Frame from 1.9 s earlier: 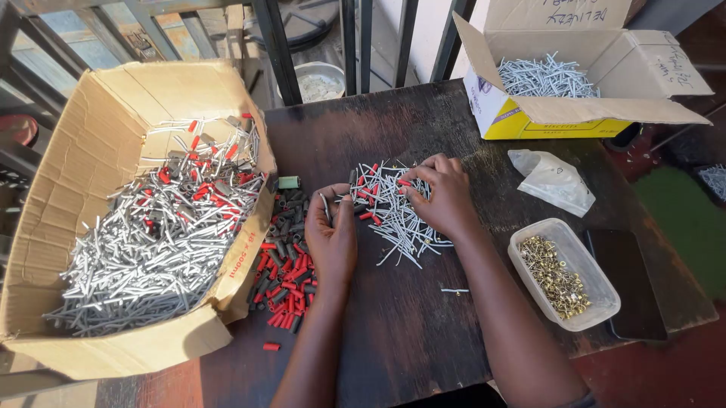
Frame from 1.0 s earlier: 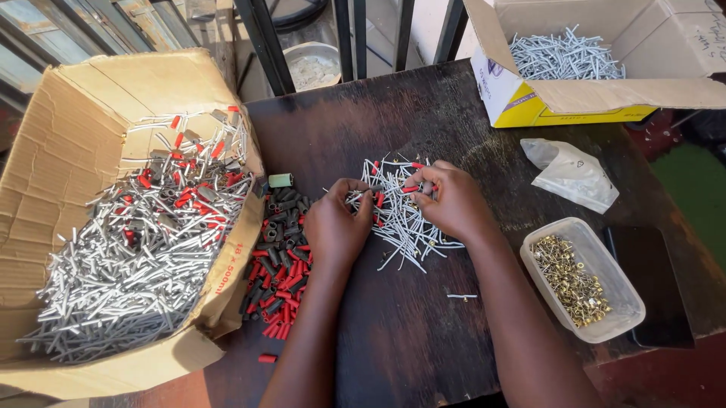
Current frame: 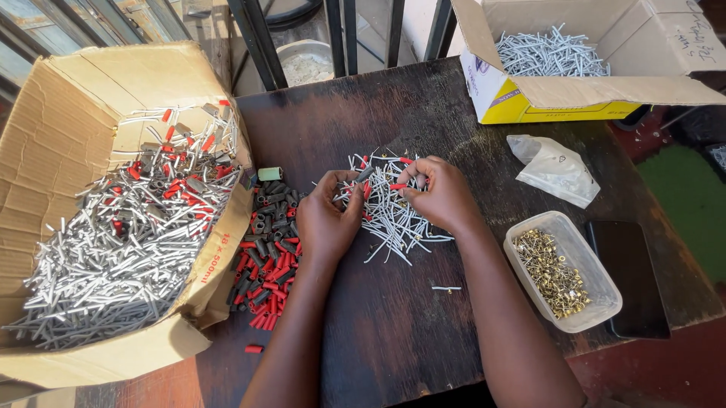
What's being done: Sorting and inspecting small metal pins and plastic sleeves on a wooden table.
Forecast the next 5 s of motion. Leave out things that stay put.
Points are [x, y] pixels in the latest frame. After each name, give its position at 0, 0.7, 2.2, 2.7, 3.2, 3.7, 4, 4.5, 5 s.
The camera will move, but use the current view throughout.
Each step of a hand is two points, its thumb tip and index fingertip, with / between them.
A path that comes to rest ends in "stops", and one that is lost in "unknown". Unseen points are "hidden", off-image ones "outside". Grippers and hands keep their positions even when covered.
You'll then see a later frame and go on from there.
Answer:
small bunch of white pins: [343, 193] [318, 191] [335, 184] [347, 190] [343, 192] [348, 206] [335, 199] [330, 191] [333, 194]
handful of red and black sleeves: [403, 186] [412, 164] [425, 183] [412, 181] [406, 188] [397, 189] [400, 196] [417, 180] [398, 200]
left hand: [357, 189]/[359, 178] [341, 178]/[339, 170] [351, 190]/[350, 181] [370, 189]/[364, 191] [375, 184]/[375, 185] [336, 175]/[358, 156] [318, 171]/[344, 152] [354, 199]/[347, 198] [358, 199]/[357, 195]
right hand: [406, 193]/[401, 182] [406, 169]/[409, 161] [404, 162]/[401, 160] [402, 172]/[398, 155] [382, 181]/[383, 175] [366, 195]/[369, 179] [384, 177]/[381, 173] [414, 148]/[400, 155] [375, 170]/[372, 176]

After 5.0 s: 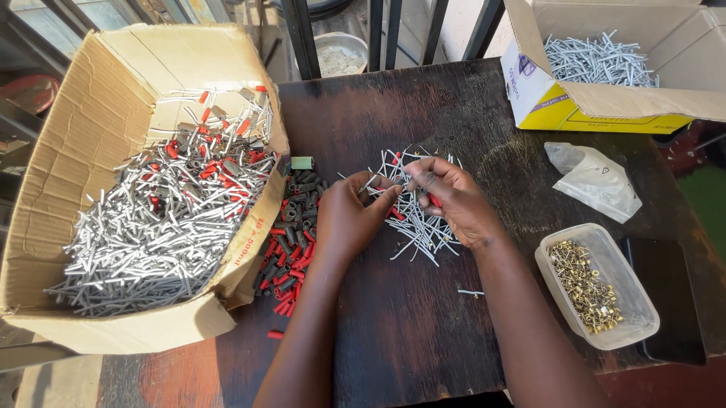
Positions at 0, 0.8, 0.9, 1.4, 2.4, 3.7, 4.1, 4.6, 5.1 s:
small pile of white pins: [417, 214] [417, 214] [417, 214] [417, 214] [417, 214] [409, 193] [432, 192] [439, 191] [448, 203]
small bunch of white pins: [369, 187] [352, 188] [350, 187] [304, 172] [370, 194] [360, 190] [363, 194] [353, 185] [361, 187]
handful of red and black sleeves: [434, 198] [437, 187] [433, 188] [354, 217] hidden hidden hidden hidden hidden
left hand: [394, 194]/[393, 190] [352, 203]/[349, 191] [345, 203]/[348, 197] [318, 166]/[328, 149] [389, 204]/[381, 194] [364, 205]/[360, 183] [367, 200]/[363, 189] [352, 191]/[354, 171] [365, 190]/[367, 178]
right hand: [413, 167]/[408, 172] [429, 163]/[422, 162] [424, 165]/[417, 163] [363, 205]/[352, 186] [408, 211]/[402, 202] [398, 228]/[401, 211] [375, 213]/[368, 190] [369, 202]/[360, 178] [396, 189]/[396, 174]

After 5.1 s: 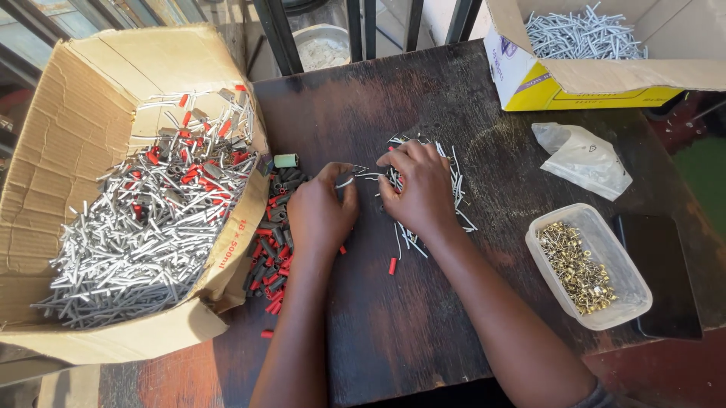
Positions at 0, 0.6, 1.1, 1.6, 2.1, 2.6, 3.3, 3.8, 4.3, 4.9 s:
small pile of white pins: [429, 193] [415, 207] [424, 205] [452, 196] [421, 216] [422, 233] [422, 234] [431, 230] stops
small bunch of white pins: [345, 181] [353, 184] [403, 273] [368, 268] [356, 267] [356, 277] [376, 290] [374, 295] [323, 302] [321, 298]
left hand: [349, 184]/[350, 171] [359, 186]/[362, 176] [409, 275]/[404, 258] [372, 266]/[370, 268] [362, 269]/[352, 255] [358, 275]/[357, 264] [371, 284]/[378, 263] [375, 286]/[383, 273] [288, 273]/[349, 264] [289, 259]/[339, 274]
right hand: [381, 181]/[380, 166] [394, 168]/[387, 148] [407, 188]/[415, 168] [346, 199]/[346, 161] [397, 174]/[401, 135] [412, 233]/[409, 205] [409, 204]/[401, 186] [463, 252]/[450, 242] [455, 270]/[457, 259] [490, 252]/[483, 240]

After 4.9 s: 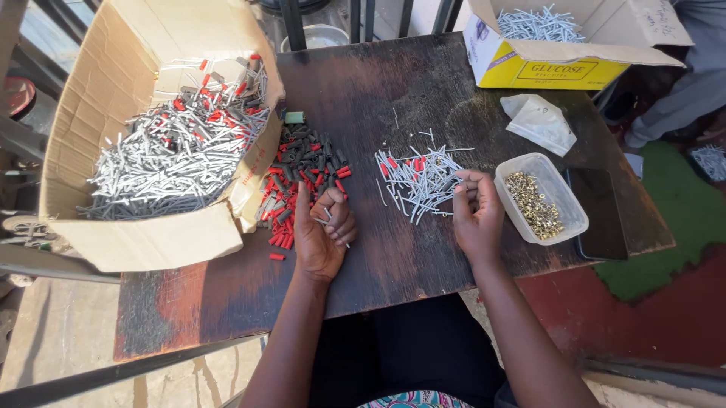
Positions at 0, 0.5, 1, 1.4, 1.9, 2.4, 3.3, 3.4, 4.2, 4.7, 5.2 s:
small bunch of white pins: [324, 219] [342, 214] [346, 218] [345, 217] [347, 220] [347, 221] [345, 218] [345, 219] hidden hidden [341, 153]
handful of red and black sleeves: hidden [457, 236] [469, 212] [479, 194] [465, 181] [452, 168] [441, 184] [442, 184] [453, 181] [404, 162] [410, 152]
left hand: [299, 185]/[341, 198] [326, 188]/[352, 209] [333, 192]/[354, 215] [333, 192]/[357, 214] [337, 192]/[360, 215] [342, 194]/[364, 217] [337, 191]/[362, 211] [337, 192]/[363, 213] [363, 156]/[372, 166] [381, 177]/[378, 166] [351, 156]/[350, 145]
right hand: [464, 188]/[458, 178] [461, 228]/[457, 225] [447, 198]/[460, 184] [452, 190]/[457, 188] [422, 168]/[426, 158] [444, 149]/[444, 144] [417, 194]/[412, 179] [412, 199]/[410, 184] [426, 181]/[431, 169] [394, 168]/[394, 163] [384, 155]/[381, 150]

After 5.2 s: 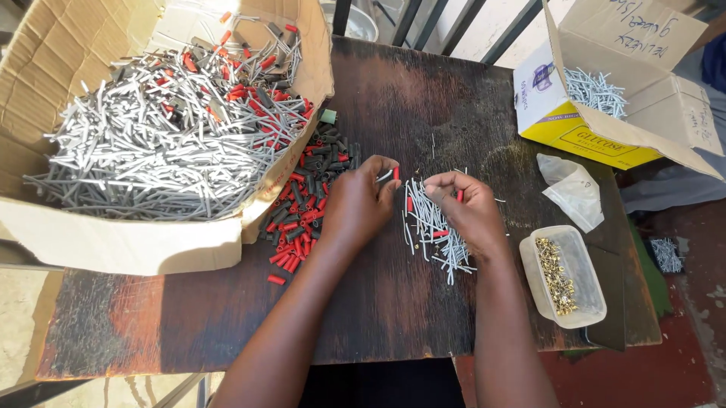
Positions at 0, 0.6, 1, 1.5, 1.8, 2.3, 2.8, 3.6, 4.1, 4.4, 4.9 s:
small bunch of white pins: [385, 176] [407, 189] [405, 193] [403, 198] [399, 197] [419, 209] [414, 207] [414, 204] [426, 223] [426, 228] [407, 199]
handful of red and black sleeves: [459, 195] [479, 187] [468, 199] [462, 204] [463, 206] [477, 192] [462, 201] [453, 196] [483, 194] [483, 197] [458, 195]
left hand: [396, 183]/[396, 169] [410, 196]/[409, 179] [427, 203]/[426, 172] [398, 199]/[397, 195] [397, 199]/[393, 193] [424, 212]/[426, 202] [418, 214]/[415, 195] [439, 202]/[433, 186] [455, 234]/[442, 216] [453, 230]/[441, 228] [440, 198]/[436, 192]
right hand: [429, 189]/[426, 183] [488, 177]/[470, 165] [465, 176]/[458, 177] [441, 208]/[442, 199] [441, 210]/[442, 199] [481, 182]/[470, 178] [431, 198]/[431, 188] [440, 191]/[436, 195] [501, 164]/[485, 175] [498, 166]/[485, 175] [449, 185]/[454, 188]

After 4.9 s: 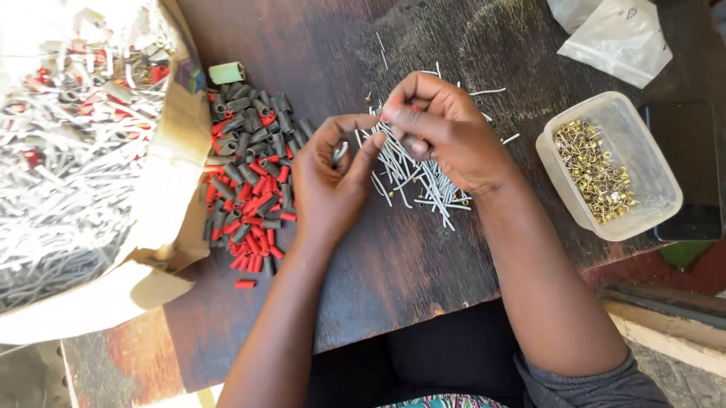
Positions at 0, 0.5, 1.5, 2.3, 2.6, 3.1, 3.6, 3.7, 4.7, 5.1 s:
small pile of white pins: [413, 168] [413, 168] [413, 168] [413, 168] [413, 168] [413, 168] [405, 164] [410, 167] [419, 151] [422, 152]
small bunch of white pins: [340, 153] [411, 202] [350, 164] [355, 273] [359, 271] hidden hidden hidden [377, 247] [381, 249]
handful of red and black sleeves: [415, 116] [426, 112] [408, 133] [259, 128] [257, 162] hidden hidden hidden hidden hidden
left hand: [382, 135]/[376, 127] [423, 220]/[423, 198] [387, 157]/[376, 138] [382, 269]/[345, 264] [380, 268]/[357, 260] [312, 134]/[334, 180] [354, 165]/[365, 186] [355, 168]/[364, 191] [293, 228]/[374, 191] [303, 226]/[386, 193]
right hand: [386, 113]/[395, 115] [416, 92]/[401, 90] [386, 98]/[376, 118] [284, 53]/[231, 83] [335, 48]/[255, 70] [435, 166]/[427, 147] [408, 189]/[420, 146] [427, 187]/[438, 151] [446, 190]/[462, 161] [465, 183]/[473, 154]

